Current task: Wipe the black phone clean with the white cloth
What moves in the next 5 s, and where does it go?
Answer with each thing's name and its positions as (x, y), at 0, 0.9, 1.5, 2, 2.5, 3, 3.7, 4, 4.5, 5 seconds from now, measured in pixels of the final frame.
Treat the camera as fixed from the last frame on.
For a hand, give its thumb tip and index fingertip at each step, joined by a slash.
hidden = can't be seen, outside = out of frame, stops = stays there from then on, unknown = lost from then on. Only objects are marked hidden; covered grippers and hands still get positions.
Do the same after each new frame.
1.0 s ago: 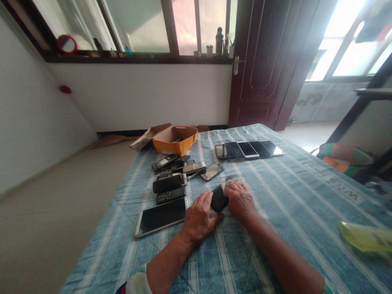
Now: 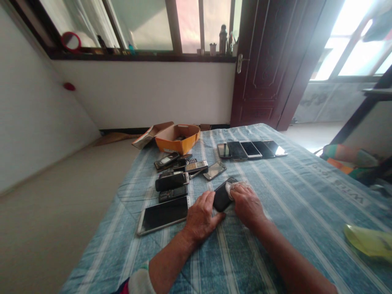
white cloth: (230, 189) (229, 192) (224, 199) (232, 190) (229, 194) (225, 195) (223, 195) (223, 193) (232, 184) (223, 190)
black smartphone: (224, 196) (223, 195) (228, 189) (224, 195) (224, 192) (227, 189) (230, 187) (231, 187) (224, 196) (231, 188)
right hand: (235, 196)/(229, 197) (235, 199)/(230, 201) (221, 214)/(218, 218) (238, 196)/(231, 197) (232, 206)/(228, 208) (229, 204)/(223, 204) (222, 208)/(216, 211) (218, 209)/(213, 213) (239, 190)/(231, 191) (217, 206)/(209, 207)

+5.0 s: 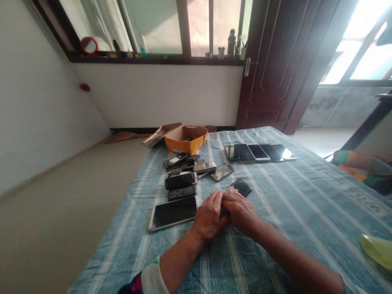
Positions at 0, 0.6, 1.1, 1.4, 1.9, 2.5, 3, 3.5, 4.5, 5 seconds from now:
white cloth: (231, 190) (235, 186) (230, 191) (228, 187) (231, 184) (226, 187) (228, 186) (226, 187) (234, 200) (229, 193)
black smartphone: (239, 189) (231, 200) (240, 189) (234, 197) (230, 200) (230, 200) (231, 199) (240, 191) stops
right hand: (225, 206)/(217, 206) (242, 192)/(234, 193) (223, 207)/(214, 203) (228, 197)/(221, 198) (238, 189)/(229, 190) (228, 194)/(222, 195) (228, 196)/(222, 200) (219, 202)/(214, 203) (232, 219)/(219, 212) (222, 210)/(215, 211)

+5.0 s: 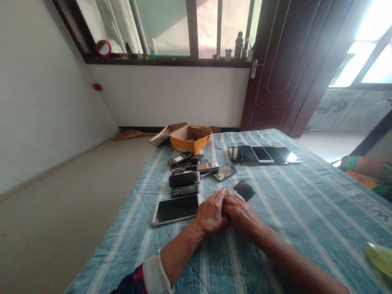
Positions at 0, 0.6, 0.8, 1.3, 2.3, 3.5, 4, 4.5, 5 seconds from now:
white cloth: (230, 193) (235, 204) (238, 204) (252, 193) (234, 197) (241, 196) (248, 191) (235, 203) (231, 189)
black smartphone: (242, 191) (240, 193) (239, 192) (238, 197) (242, 192) (236, 197) (237, 197) (240, 191) (242, 191)
left hand: (229, 219)/(226, 190) (233, 223)/(229, 196) (235, 226)/(230, 196) (237, 229)/(231, 197) (231, 225)/(230, 196) (235, 227)/(229, 197) (235, 226)/(229, 197) (233, 224)/(229, 196) (232, 225)/(226, 191)
right hand: (223, 209)/(216, 210) (238, 222)/(227, 214) (244, 219)/(232, 212) (261, 200)/(249, 194) (224, 215)/(215, 208) (247, 207)/(236, 204) (253, 198)/(244, 194) (236, 218)/(226, 210) (223, 205)/(217, 203)

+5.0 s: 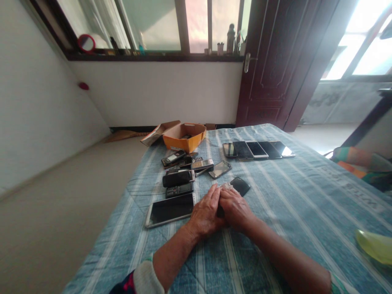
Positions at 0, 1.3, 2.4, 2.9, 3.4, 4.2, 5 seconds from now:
white cloth: (226, 187) (234, 183) (237, 183) (230, 197) (234, 189) (229, 199) (237, 184)
black smartphone: (238, 188) (230, 197) (231, 196) (236, 188) (229, 197) (234, 190) (230, 197)
right hand: (218, 203)/(213, 202) (240, 187)/(231, 187) (244, 188)/(233, 185) (231, 212)/(220, 204) (243, 199)/(232, 191) (230, 218)/(217, 207) (246, 194)/(236, 183)

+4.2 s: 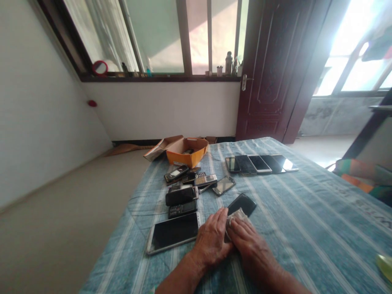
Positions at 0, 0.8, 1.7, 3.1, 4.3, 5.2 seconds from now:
white cloth: (236, 218) (244, 201) (243, 203) (232, 206) (239, 208) (226, 207)
black smartphone: (241, 207) (237, 215) (237, 222) (235, 222) (236, 222) (247, 215)
left hand: (232, 244)/(227, 211) (238, 252)/(227, 212) (238, 253)/(228, 214) (233, 238)/(226, 209) (234, 240)/(225, 210) (228, 237)/(220, 207)
right hand: (238, 240)/(224, 227) (254, 211)/(242, 200) (252, 215)/(241, 203) (234, 218)/(223, 212) (246, 216)/(236, 207) (224, 230)/(210, 229)

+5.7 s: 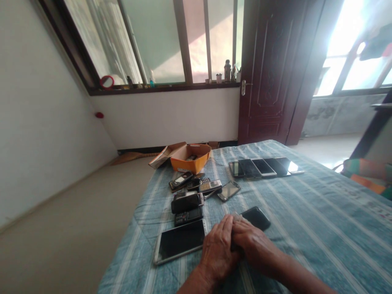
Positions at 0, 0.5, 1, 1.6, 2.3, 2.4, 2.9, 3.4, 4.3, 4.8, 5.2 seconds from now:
white cloth: (236, 217) (232, 211) (238, 222) (235, 215) (243, 221) (240, 217) (241, 225) (242, 227) (255, 228) (243, 228) (248, 228)
black smartphone: (254, 220) (255, 220) (254, 220) (254, 220) (255, 220) (255, 220) (253, 221) (252, 220) (245, 224) (252, 219) (250, 220)
left hand: (236, 252)/(231, 218) (235, 249)/(228, 215) (235, 251)/(230, 217) (235, 250)/(229, 215) (245, 261)/(234, 221) (243, 259)/(233, 219) (243, 257)/(232, 220) (247, 266)/(235, 222) (247, 261)/(234, 221) (240, 258)/(233, 219) (243, 263)/(232, 220)
right hand: (233, 241)/(220, 244) (228, 233)/(217, 231) (235, 247)/(221, 249) (232, 238)/(220, 236) (238, 247)/(222, 240) (234, 242)/(221, 238) (237, 254)/(223, 247) (240, 256)/(228, 254) (263, 245)/(249, 234) (243, 247)/(244, 260) (250, 248)/(246, 255)

